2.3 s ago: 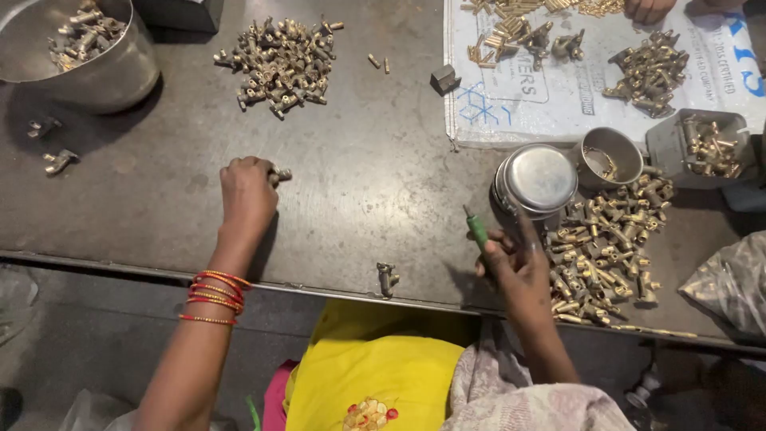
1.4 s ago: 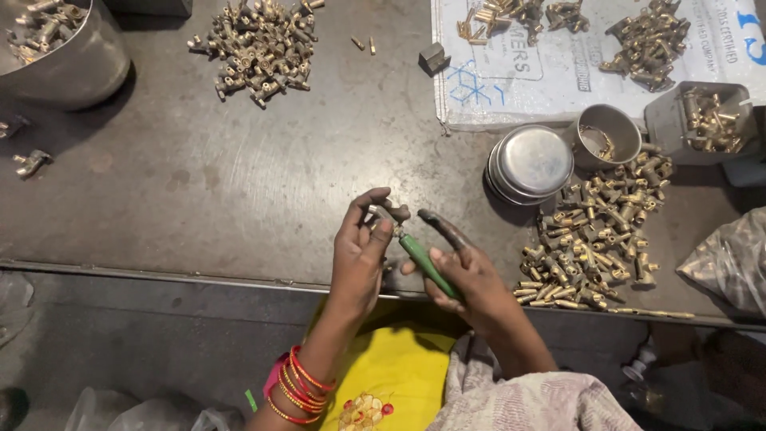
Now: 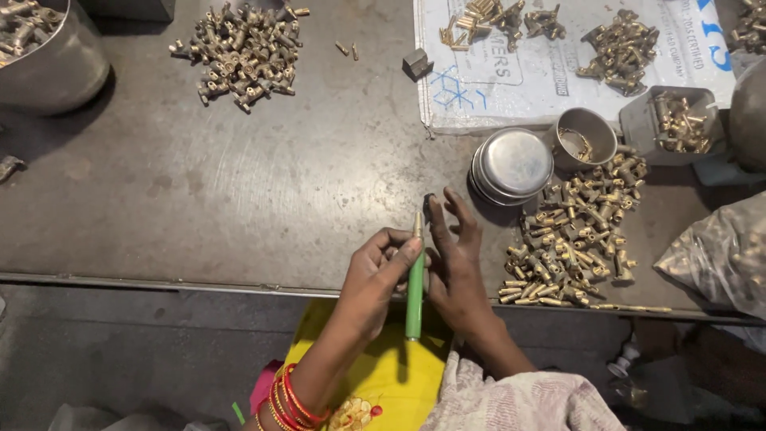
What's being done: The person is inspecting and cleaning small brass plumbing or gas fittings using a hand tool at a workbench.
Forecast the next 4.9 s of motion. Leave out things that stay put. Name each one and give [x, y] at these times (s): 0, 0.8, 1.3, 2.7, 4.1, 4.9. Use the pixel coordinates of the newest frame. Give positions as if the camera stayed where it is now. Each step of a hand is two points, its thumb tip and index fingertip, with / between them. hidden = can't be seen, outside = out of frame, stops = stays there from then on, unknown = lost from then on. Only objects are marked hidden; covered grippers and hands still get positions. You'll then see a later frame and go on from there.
green-handled hand tool: [415, 285] [416, 295] [417, 307] [423, 247] [431, 244] [427, 268]
small brass fitting: [393, 253] hidden hidden [394, 219] [378, 211] [396, 232]
left hand: [415, 243]/[419, 242] [421, 248]/[432, 256] [428, 259]/[433, 265] [386, 211]/[396, 187] [372, 208]/[373, 185] [395, 231]/[397, 213]
right hand: [424, 257]/[433, 199] [411, 255]/[453, 178] [421, 229]/[418, 179] [436, 255]/[449, 199] [431, 254]/[448, 203] [437, 255]/[425, 217]

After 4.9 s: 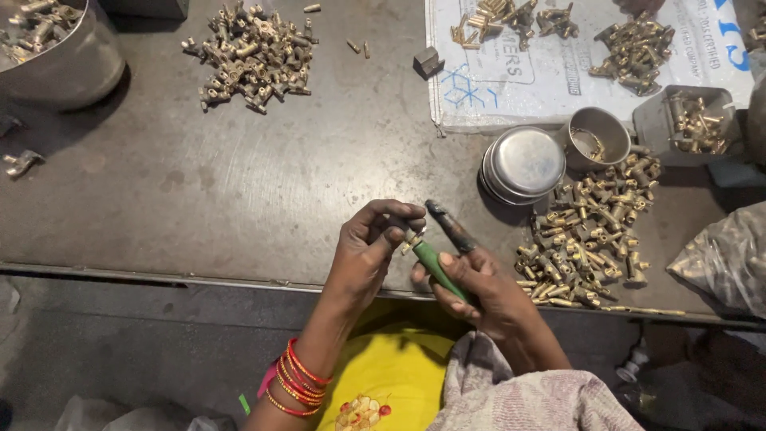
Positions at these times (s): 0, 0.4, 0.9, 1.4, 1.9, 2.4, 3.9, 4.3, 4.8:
green-handled hand tool: [436, 267] [437, 257] [425, 262] [468, 214] [383, 130] outside [384, 94] [407, 189] [409, 226]
small brass fitting: [405, 231] [378, 199] [404, 243] [531, 60] stops
pile of brass fittings: [251, 56] [251, 56] [251, 56] [251, 56] [251, 56] [259, 69] [334, 174] [327, 194] [327, 194]
small brass fitting: hidden hidden hidden hidden hidden hidden hidden [320, 137] [376, 197]
left hand: [404, 229]/[406, 212] [371, 199]/[371, 176] [403, 243]/[408, 223] [313, 181]/[312, 163] [208, 67]/[186, 58] [198, 16]/[205, 12] [325, 121]/[326, 104] [336, 144]/[335, 128] [358, 191]/[370, 180]
right hand: [446, 255]/[434, 216] [448, 253]/[451, 202] [433, 272]/[440, 214] [475, 227]/[512, 185] [381, 141]/[394, 90] [328, 13]/outside [385, 112]/[402, 48] [410, 205]/[428, 143] [414, 240]/[434, 175]

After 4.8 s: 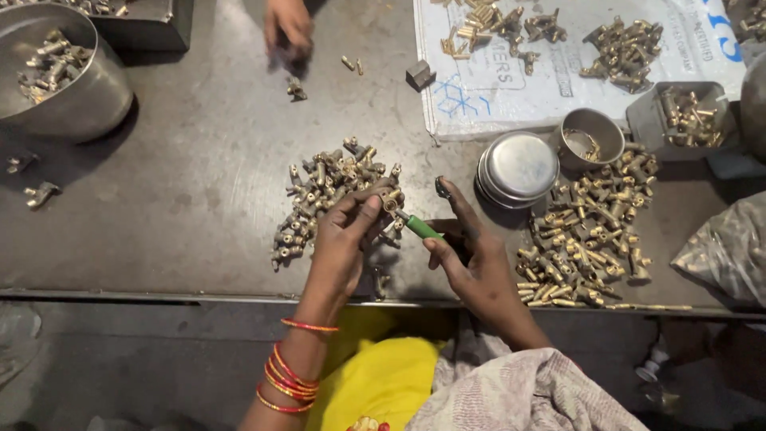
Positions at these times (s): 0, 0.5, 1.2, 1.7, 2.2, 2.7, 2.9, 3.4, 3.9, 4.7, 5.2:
green-handled hand tool: [424, 230] [453, 250] [474, 286] [458, 298] [462, 333] [451, 330] [447, 326] [447, 267] [432, 283] [458, 284] [464, 284]
small brass fitting: [390, 204] [420, 234] [404, 251] [423, 284] [446, 290] [433, 275] [428, 269] [416, 255] [401, 238] [429, 241] [397, 219]
left hand: [373, 199]/[384, 187] [426, 236]/[420, 212] [402, 262]/[406, 249] [449, 281]/[446, 267] [472, 288]/[478, 285] [461, 280]/[468, 286] [460, 281]/[467, 285] [444, 246]/[437, 240] [384, 214]/[403, 205] [428, 241]/[435, 217] [394, 218]/[394, 193]
right hand: [430, 243]/[445, 179] [455, 262]/[473, 201] [476, 298]/[509, 234] [473, 311]/[468, 257] [448, 280]/[497, 213] [433, 289]/[451, 228] [458, 251]/[446, 223] [461, 289]/[484, 235] [450, 305]/[469, 243] [475, 279]/[467, 238] [483, 284]/[482, 233]

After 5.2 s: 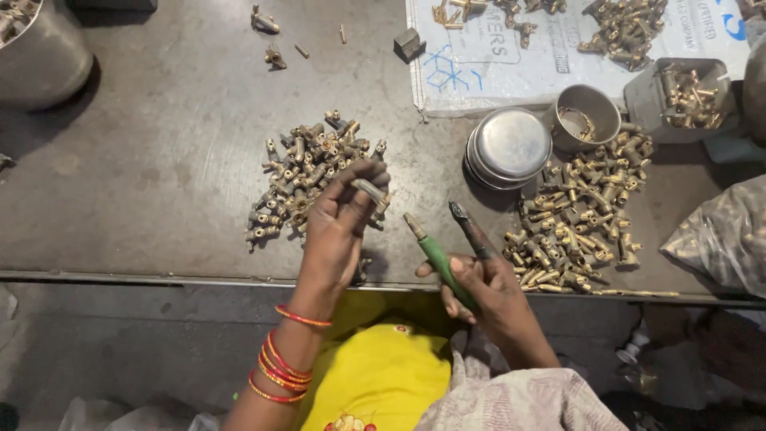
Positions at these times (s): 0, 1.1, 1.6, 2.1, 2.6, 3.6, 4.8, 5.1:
green-handled hand tool: [439, 261] [456, 235] [421, 242] [419, 247] [444, 259] [443, 256] [425, 277] [417, 298]
small brass fitting: hidden hidden [385, 207] [392, 224] [395, 268] [393, 259] [382, 255] hidden
left hand: [367, 191]/[368, 165] [370, 175]/[366, 151] [380, 203]/[387, 204] [392, 217]/[391, 195] [383, 275]/[404, 249] [385, 243]/[392, 212] [412, 249]/[410, 241] [427, 255]/[437, 255]
right hand: [458, 261]/[460, 208] [463, 252]/[478, 203] [428, 255]/[446, 201] [429, 254]/[445, 201] [448, 274]/[481, 218] [453, 265]/[481, 215] [441, 276]/[425, 237] [438, 258]/[470, 178]

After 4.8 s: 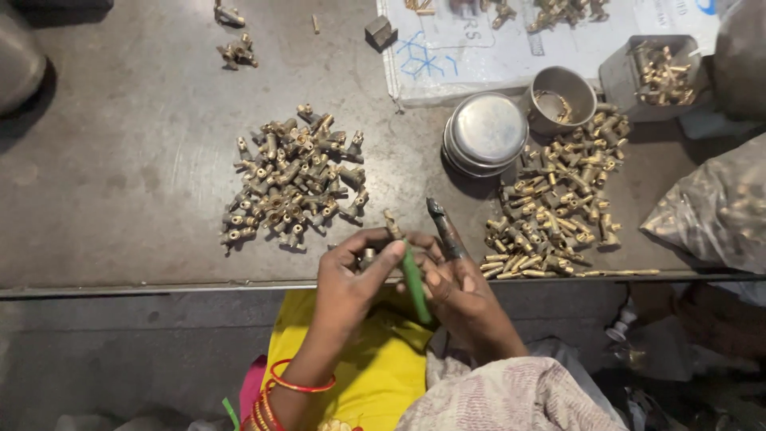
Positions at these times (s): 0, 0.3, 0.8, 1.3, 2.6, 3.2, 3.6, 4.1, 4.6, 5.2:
green-handled hand tool: [412, 277] [405, 299] [408, 310] [397, 315] [395, 265] [417, 244] [417, 260] [416, 247] [409, 263] [441, 225]
small brass fitting: [367, 256] hidden hidden hidden [350, 229] [381, 223] [380, 226] [360, 208] [371, 245] outside
left hand: [397, 249]/[396, 240] [412, 254]/[423, 253] [412, 257]/[424, 263] [409, 257]/[418, 262] [339, 194]/[361, 191] [380, 216]/[386, 194] [380, 224]/[386, 196] [363, 208]/[363, 177] [378, 241]/[382, 221] [363, 177]/[360, 169]
right hand: [428, 274]/[411, 235] [424, 256]/[451, 174] [383, 279]/[445, 192] [398, 241]/[393, 199] [409, 290]/[431, 222] [424, 258]/[437, 206] [437, 256]/[409, 261] [428, 261]/[447, 201] [417, 277]/[419, 222] [446, 239]/[470, 190]

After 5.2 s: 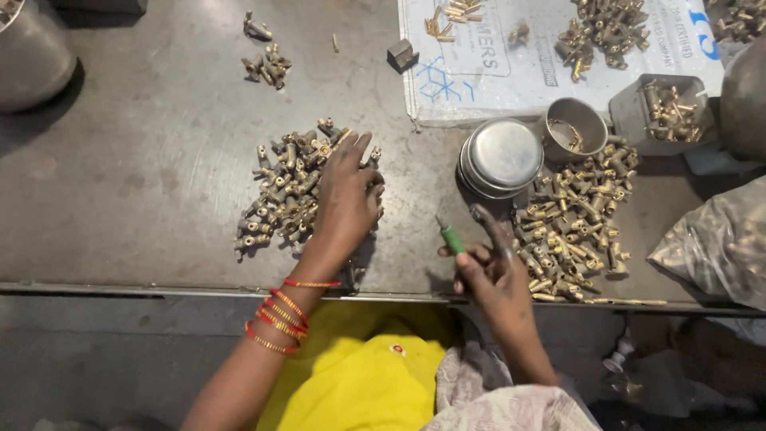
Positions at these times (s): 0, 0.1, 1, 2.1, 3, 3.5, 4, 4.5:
green-handled hand tool: [452, 241] [446, 244] [438, 258] [420, 312] [420, 347] [422, 273] [407, 276] [424, 265]
small brass fitting: hidden [380, 181] [401, 227] [397, 276] [393, 266] [391, 261] [378, 233] [396, 226]
left hand: [376, 189]/[373, 180] [384, 183]/[381, 173] [405, 236]/[408, 204] [422, 273]/[428, 265] [440, 291]/[443, 297] [425, 251]/[417, 245] [360, 205]/[386, 204] [390, 222]/[407, 206]
right hand: [458, 255]/[482, 208] [453, 261]/[474, 212] [440, 267]/[462, 216] [430, 290]/[461, 217] [418, 264]/[412, 234] [434, 289]/[447, 238] [421, 298]/[443, 235] [437, 276]/[450, 223]

